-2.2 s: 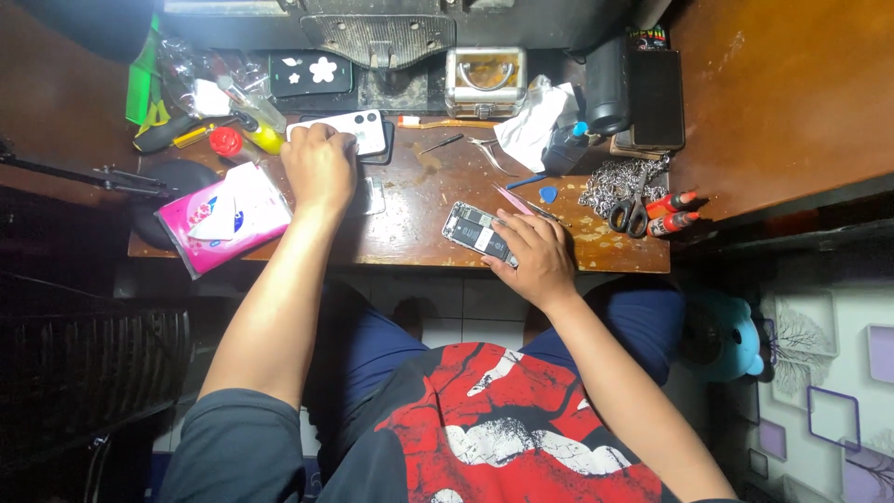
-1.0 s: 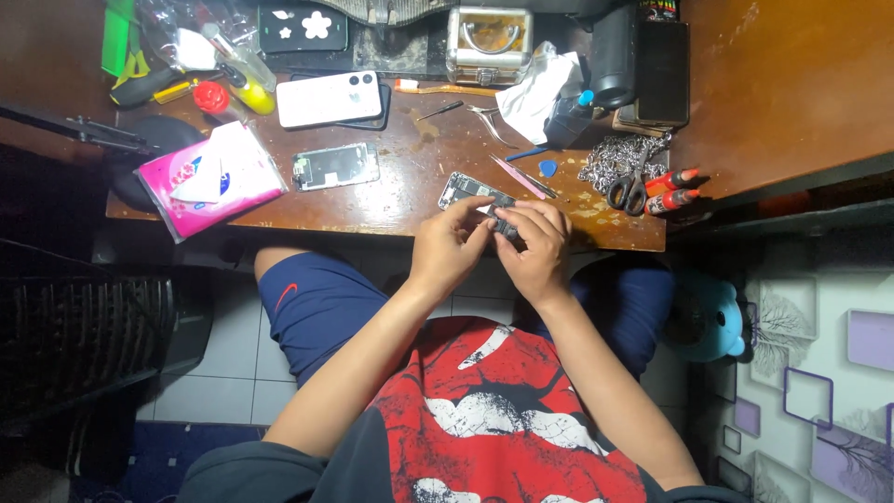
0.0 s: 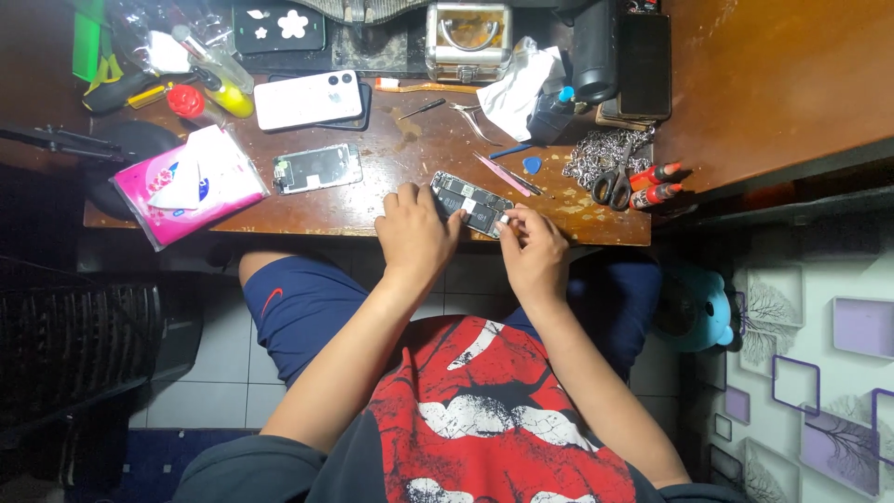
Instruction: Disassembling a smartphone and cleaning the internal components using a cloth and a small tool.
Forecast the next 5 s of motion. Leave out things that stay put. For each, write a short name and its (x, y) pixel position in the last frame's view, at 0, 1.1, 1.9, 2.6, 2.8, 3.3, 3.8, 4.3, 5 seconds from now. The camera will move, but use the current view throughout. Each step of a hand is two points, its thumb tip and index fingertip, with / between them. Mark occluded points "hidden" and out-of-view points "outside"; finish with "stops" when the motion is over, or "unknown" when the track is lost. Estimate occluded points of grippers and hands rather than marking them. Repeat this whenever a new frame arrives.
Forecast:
opened smartphone body: (471, 204) (471, 219) (490, 248) (494, 263) (494, 264) (494, 272) (489, 264) (479, 264) (474, 267)
tiny phone component: (504, 219) (518, 215) (493, 219) (486, 218) (487, 221) hidden hidden hidden hidden
left hand: (461, 219)/(424, 192) (451, 196)/(447, 179) (470, 227)/(478, 194) (483, 219)/(492, 213) (481, 224)/(498, 216) (490, 225)/(498, 221) (473, 217)/(478, 215) (469, 216)/(474, 203) (465, 229)/(460, 213)
right hand: (502, 225)/(508, 214) (510, 222)/(521, 214) (490, 225)/(501, 215) (486, 229)/(491, 219) (487, 228)/(494, 219) (489, 234)/(492, 223) (481, 244)/(493, 223) (481, 249)/(487, 221) (486, 252)/(496, 223)

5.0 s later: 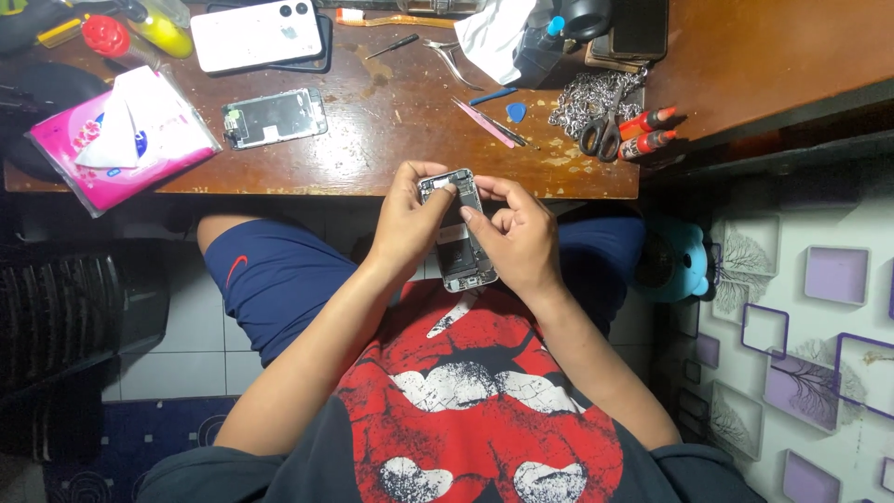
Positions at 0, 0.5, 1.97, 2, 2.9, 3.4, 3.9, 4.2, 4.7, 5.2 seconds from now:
opened smartphone body: (457, 229) (465, 248) (464, 256) (464, 257) (465, 259) (462, 259) (444, 203) (434, 179) (427, 137) (428, 144)
left hand: (446, 187)/(440, 169) (473, 211)/(473, 179) (478, 201)/(473, 193) (478, 201)/(473, 193) (482, 207)/(472, 195) (484, 206)/(475, 198) (451, 153)/(439, 152) (450, 140)/(418, 131) (437, 160)/(404, 101) (422, 147)/(403, 110)
right hand: (470, 212)/(480, 179) (477, 230)/(492, 193) (469, 248)/(498, 209) (469, 248)/(498, 209) (472, 246)/(497, 208) (469, 248)/(497, 208) (456, 216)/(472, 180) (448, 203)/(460, 170) (431, 195)/(450, 187) (427, 193)/(454, 171)

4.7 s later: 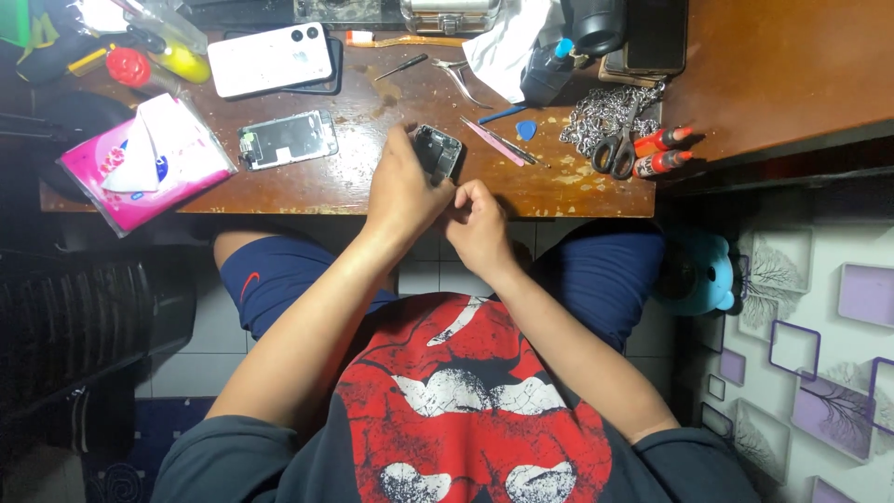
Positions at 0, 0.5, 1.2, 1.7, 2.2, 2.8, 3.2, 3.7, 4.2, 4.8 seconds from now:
thin black-handled screwdriver: (402, 67) (402, 67) (402, 67) (402, 67) (402, 67) (402, 67) (402, 67) (399, 85) (417, 80) (419, 71)
left hand: (444, 183)/(411, 125) (430, 170)/(412, 133) (414, 174)/(394, 152) (432, 218)/(411, 179) (471, 208)/(427, 137) (460, 199)/(429, 147) (445, 192)/(416, 153) (409, 165)/(396, 153) (393, 160)/(386, 154) (411, 168)/(407, 163)
right hand: (440, 215)/(459, 207) (434, 216)/(461, 193) (438, 213)/(456, 153) (443, 217)/(453, 156) (450, 188)/(475, 144) (486, 147)/(492, 139) (463, 123)/(463, 114) (406, 77)/(412, 82) (435, 96)/(432, 95) (517, 155)/(520, 150)

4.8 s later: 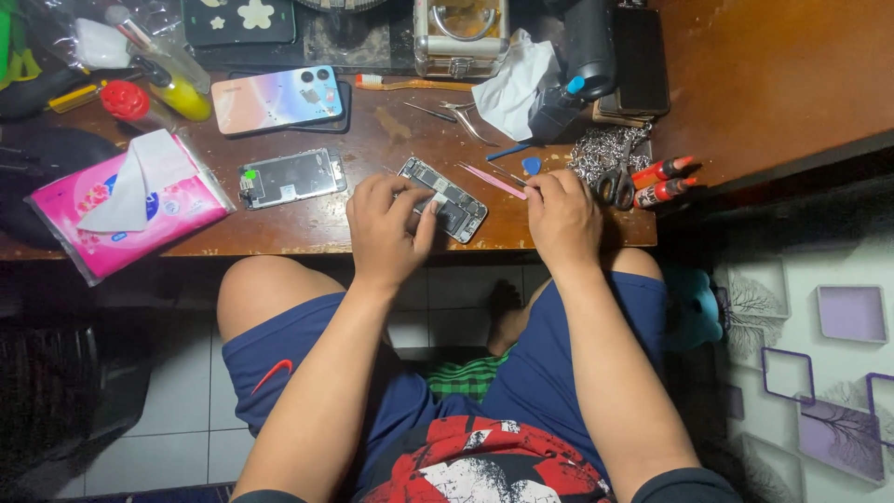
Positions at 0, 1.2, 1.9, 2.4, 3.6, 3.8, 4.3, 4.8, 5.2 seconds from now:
dark precision screwdriver: (524, 182) (497, 210) (543, 183) (507, 196) (506, 185) (504, 189) (496, 192) stops
left hand: (432, 200)/(427, 196) (460, 222)/(462, 230) (468, 199)/(464, 200) (467, 202)/(465, 201) (318, 126)/(257, 77) (298, 142)/(255, 107) (294, 153)/(261, 122) (288, 146)/(277, 129) (283, 144)/(278, 130)
right hand: (530, 190)/(532, 185) (492, 210)/(486, 205) (541, 177)/(545, 178) (501, 195)/(522, 187) (491, 191)/(511, 170) (493, 192)/(511, 172) (485, 195)/(502, 176) stops

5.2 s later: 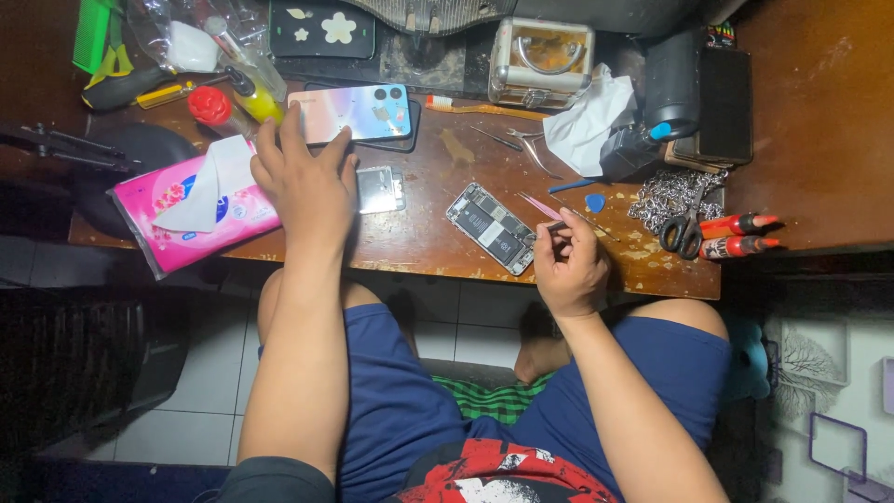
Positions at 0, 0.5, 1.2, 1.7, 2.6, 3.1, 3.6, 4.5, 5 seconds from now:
dark precision screwdriver: (556, 226) (572, 230) (590, 241) (571, 250) (559, 253) (547, 243) (554, 232) (569, 211) (581, 232)
left hand: (349, 158)/(346, 143) (399, 174)/(397, 173) (529, 254)/(526, 249) (527, 256)/(524, 253) (524, 254)/(520, 253) (518, 242)/(516, 242) (517, 231)/(515, 231) (512, 218)/(511, 203) (505, 234)/(493, 237)
right hand: (544, 228)/(564, 210) (560, 229)/(583, 211) (575, 248)/(621, 225) (560, 258)/(602, 233) (550, 257)/(585, 241) (540, 248)/(562, 235) (548, 237)/(570, 220) (558, 217)/(586, 200) (580, 227)/(570, 209)

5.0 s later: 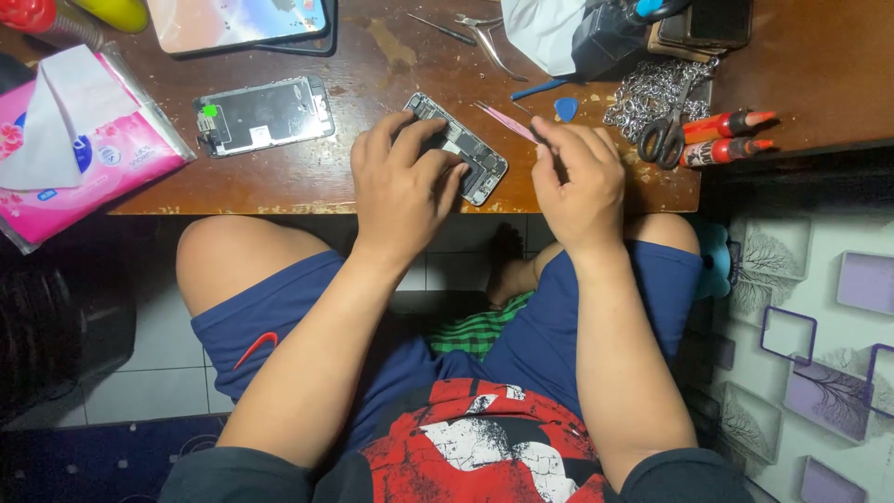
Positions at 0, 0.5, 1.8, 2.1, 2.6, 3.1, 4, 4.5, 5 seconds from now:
pink tweezers: (514, 126) (512, 121) (523, 171) (522, 172) (520, 171) (524, 171) (528, 167) (535, 168) (549, 128)
dark precision screwdriver: (550, 152) (515, 148) stops
left hand: (461, 160)/(446, 164) (486, 182)/(461, 148) (480, 202)/(463, 145) (480, 202)/(463, 144) (480, 203)/(463, 145) (481, 188)/(457, 138) (477, 141)/(468, 135) (476, 139)/(467, 141) (454, 138)/(445, 137)
right hand: (548, 144)/(537, 122) (512, 123)/(518, 116) (505, 159)/(510, 156) (502, 162)/(510, 157) (502, 159)/(508, 156) (505, 158)/(510, 157) (513, 158)/(516, 160) (515, 159)/(521, 159) (577, 145)/(549, 140)

